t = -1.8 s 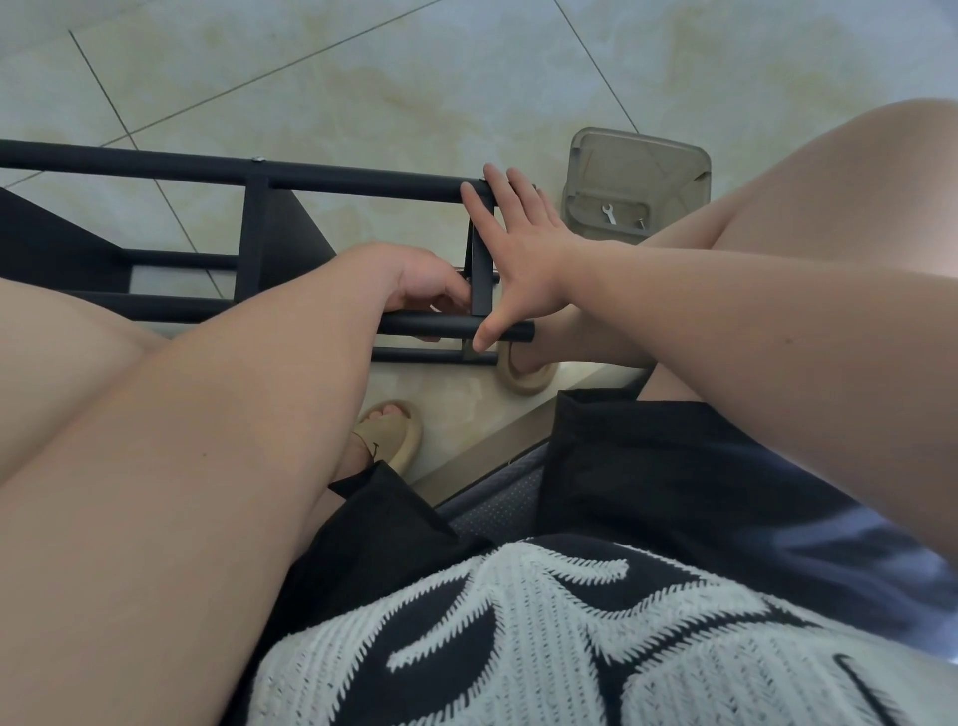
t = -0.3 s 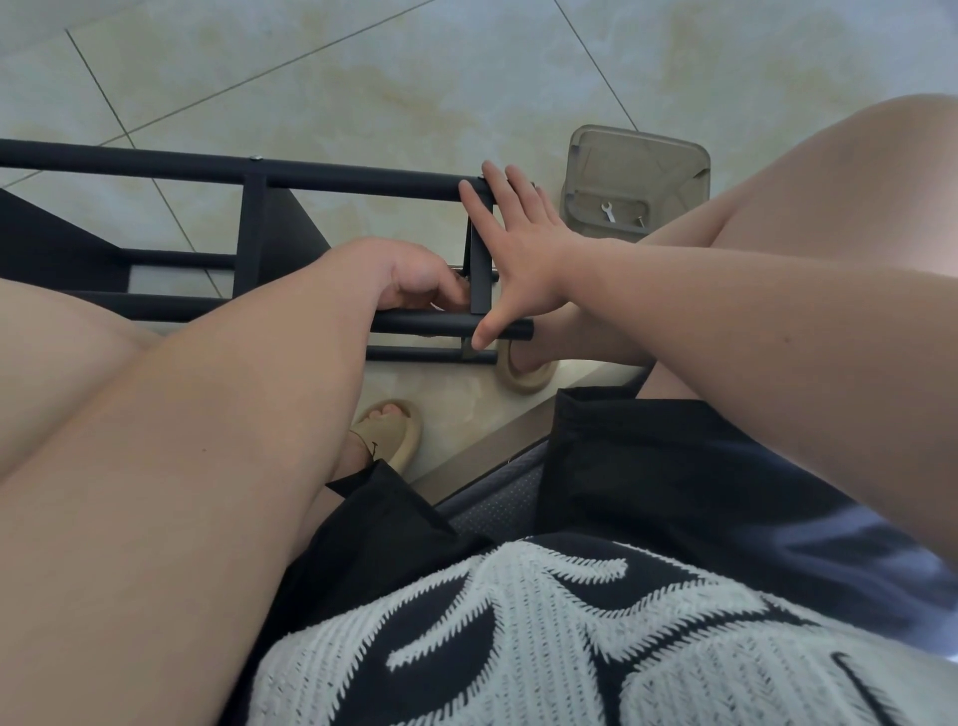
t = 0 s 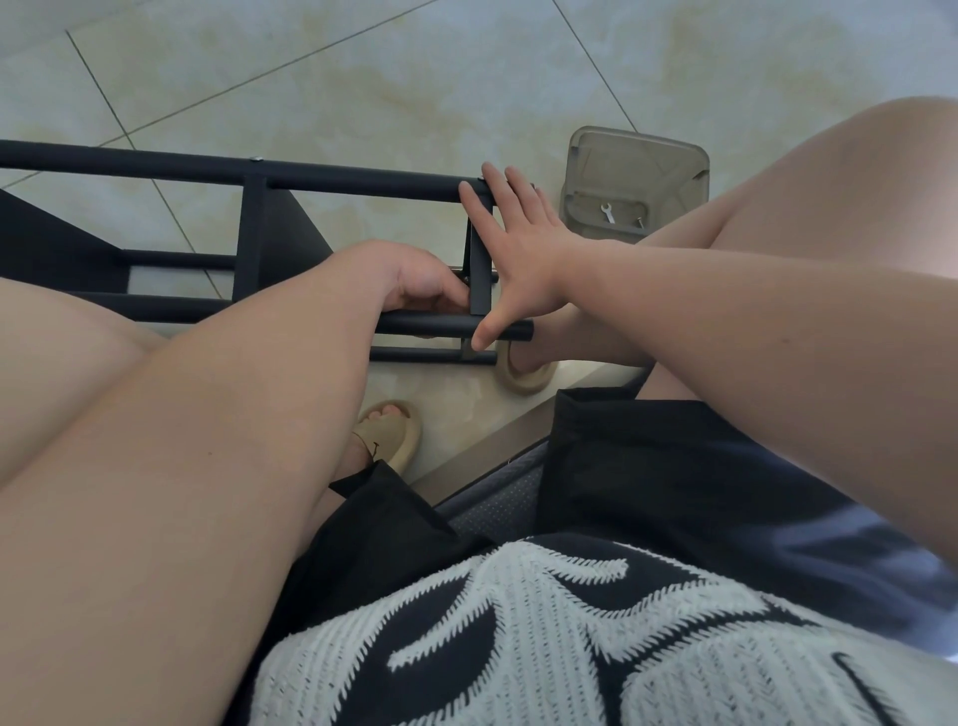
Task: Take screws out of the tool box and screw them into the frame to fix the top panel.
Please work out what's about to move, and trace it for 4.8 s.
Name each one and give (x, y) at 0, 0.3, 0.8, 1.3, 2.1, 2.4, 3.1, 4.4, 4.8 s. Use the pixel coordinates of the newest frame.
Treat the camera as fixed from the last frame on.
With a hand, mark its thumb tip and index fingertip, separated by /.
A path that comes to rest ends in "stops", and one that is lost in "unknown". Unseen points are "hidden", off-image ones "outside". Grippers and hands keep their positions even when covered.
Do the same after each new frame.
black metal shelf rack: (274, 250) (273, 251) (273, 251) (274, 251) (274, 251) (274, 252) (272, 256) (270, 132) (281, 147)
left hand: (467, 319)/(473, 328) (461, 322)/(478, 329) (468, 316)/(474, 326) (462, 319)/(478, 327) (459, 319)/(478, 322) (468, 316)/(477, 326) (453, 295)/(458, 300) (344, 27)/(325, 23) outside
right hand: (465, 348)/(468, 178) (464, 348)/(468, 179) (464, 348)/(468, 179) (464, 348)/(468, 179) (465, 348)/(468, 180) (465, 347)/(469, 179) (464, 347)/(463, 195) (429, 21)/outside (360, 9)/outside

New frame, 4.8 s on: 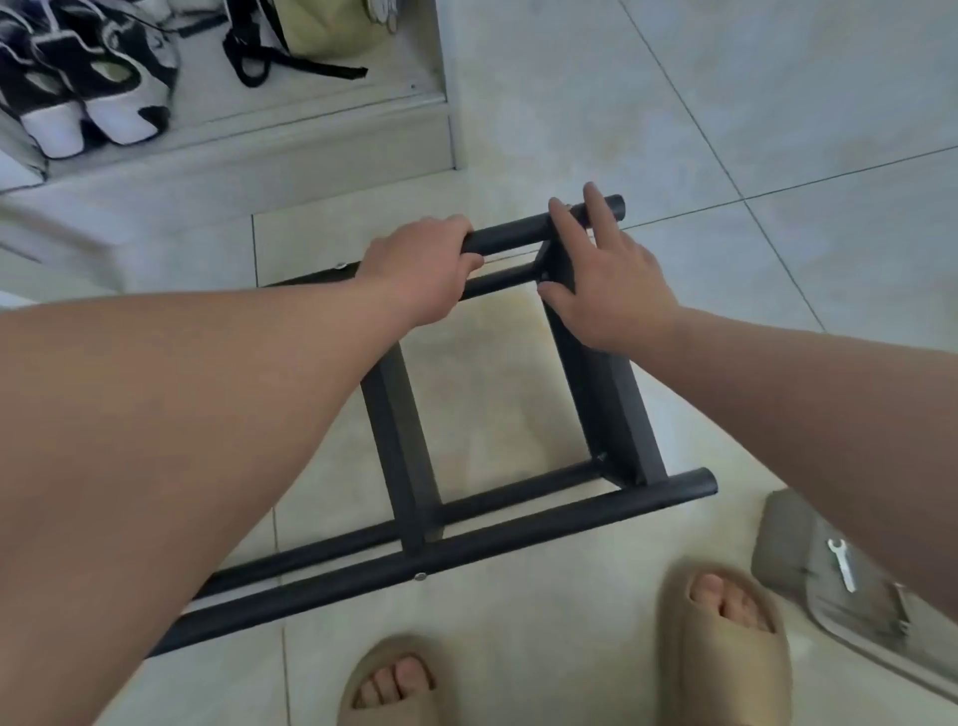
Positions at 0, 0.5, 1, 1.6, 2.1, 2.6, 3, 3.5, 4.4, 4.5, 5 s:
black metal shelf rack: (397, 419) (398, 454) (395, 381) (395, 381) (395, 381) (386, 403) (396, 406) (395, 406) (391, 404) (391, 403) (388, 396)
long silver screw: (902, 602) (902, 602) (902, 602) (878, 552) (851, 497) (678, 499) (666, 522) (654, 519) (649, 510) stops
left hand: (475, 248)/(463, 250) (501, 287)/(487, 259) (806, 498)/(817, 452) (830, 633)/(797, 592) (819, 430)/(803, 399) (618, 443)/(600, 474) (635, 468)/(619, 496) (646, 469)/(635, 501) (641, 477)/(635, 504) (640, 472)/(634, 499) (636, 462)/(632, 487)
right hand: (546, 280)/(559, 199) (590, 328)/(593, 256) (920, 564)/(910, 524) (909, 594)/(901, 576) (873, 495)/(880, 496) (690, 513)/(709, 512) (674, 535)/(700, 537) (645, 526)/(666, 528) (630, 516)/(665, 530) (631, 515)/(673, 530) (642, 503)/(661, 466)

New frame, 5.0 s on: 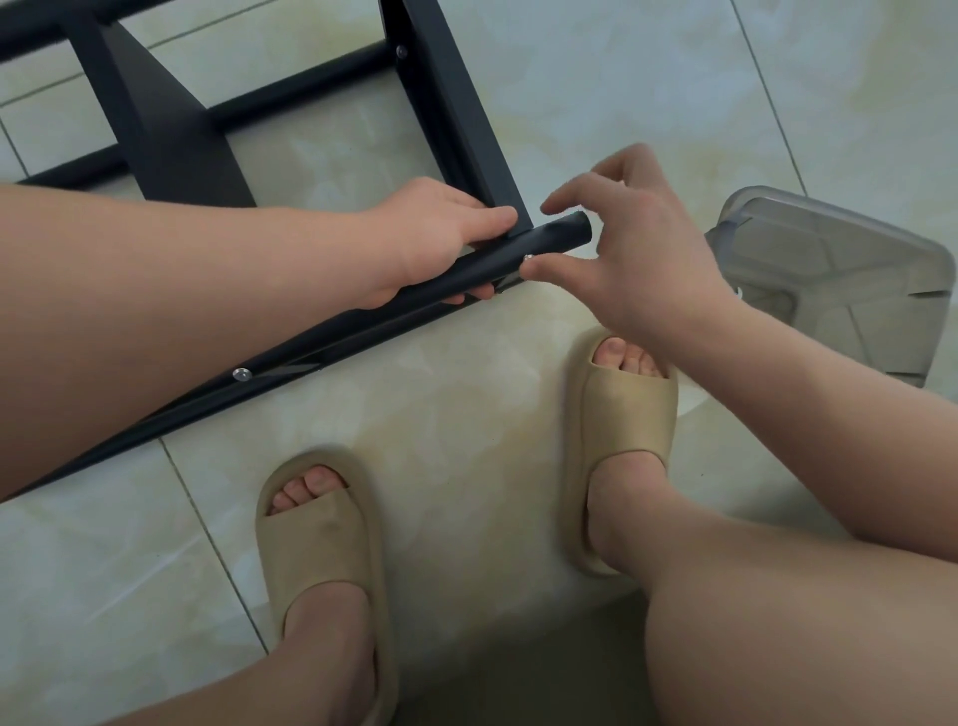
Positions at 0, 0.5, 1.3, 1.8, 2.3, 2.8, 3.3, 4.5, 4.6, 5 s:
black metal shelf rack: (180, 172) (138, 172) (142, 193) (142, 191) (144, 193) (145, 192) (147, 198) (125, 197) stops
long silver screw: (528, 259) (481, 239) (474, 247) (470, 252) (474, 253) (472, 254) (471, 254) (458, 255) stops
small silver nut: (777, 359) (777, 359) (777, 359) (777, 359) (777, 359) (777, 359) (777, 359) (777, 359) (758, 351) (676, 318)
left hand: (516, 213)/(515, 246) (475, 186)/(468, 226) (455, 200)/(447, 240) (457, 196)/(452, 246) (459, 191)/(448, 244) (461, 195)/(446, 241) (461, 205)/(441, 243) (701, 355)/(698, 327) (701, 342)/(685, 332) (707, 341)/(687, 333)
right hand: (522, 256)/(545, 213) (475, 236)/(498, 234) (461, 247)/(484, 234) (458, 259)/(494, 235) (479, 261)/(485, 250) (469, 257)/(482, 246) (460, 259)/(485, 243) (810, 325)/(783, 318) (795, 341)/(780, 340) (779, 351)/(770, 343)

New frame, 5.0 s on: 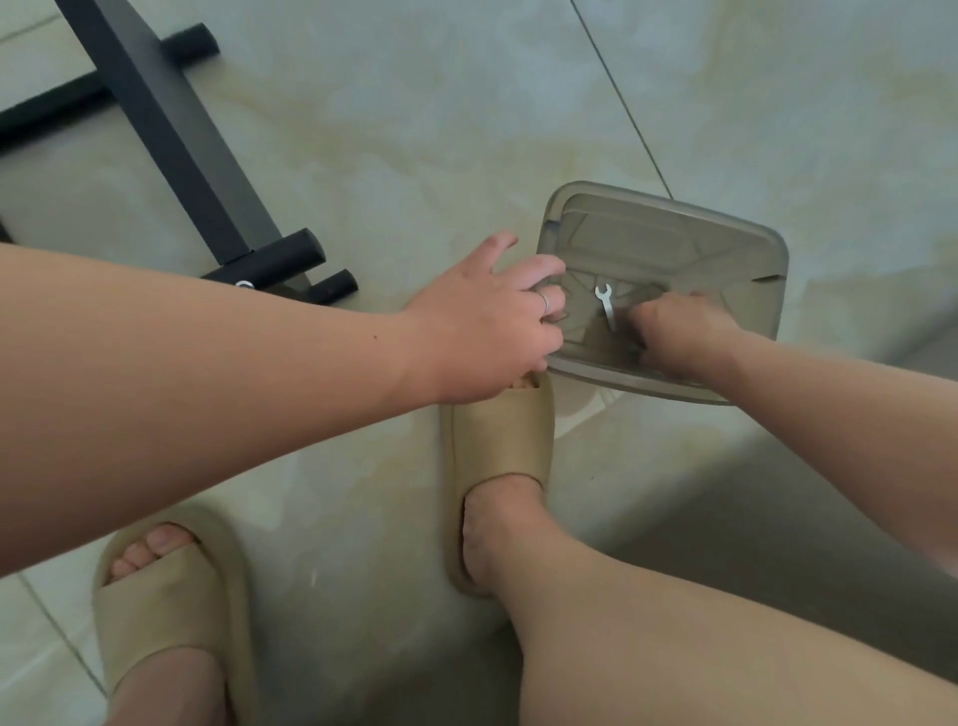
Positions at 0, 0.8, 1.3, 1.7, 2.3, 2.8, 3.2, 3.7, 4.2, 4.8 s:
long silver screw: (244, 284) (257, 287) (265, 289) hidden hidden hidden hidden hidden hidden hidden
small silver nut: (533, 323) (299, 261) hidden hidden hidden hidden hidden hidden hidden hidden
left hand: (541, 348)/(530, 340) (224, 255)/(263, 230) (152, 236)/(181, 209) (218, 258)/(251, 260) (246, 284)/(263, 283) (232, 268)/(270, 272) (242, 265)/(247, 266) (257, 278)/(253, 274) (272, 291)/(276, 289) (278, 294)/(295, 301)
right hand: (651, 344)/(644, 336) (273, 184)/(281, 188) (243, 303)/(208, 218) (223, 318)/(97, 109) (233, 358)/(127, 137) (221, 356)/(110, 135) (223, 358)/(115, 139) (221, 356)/(125, 142) (209, 357)/(118, 143) (222, 360)/(125, 144)

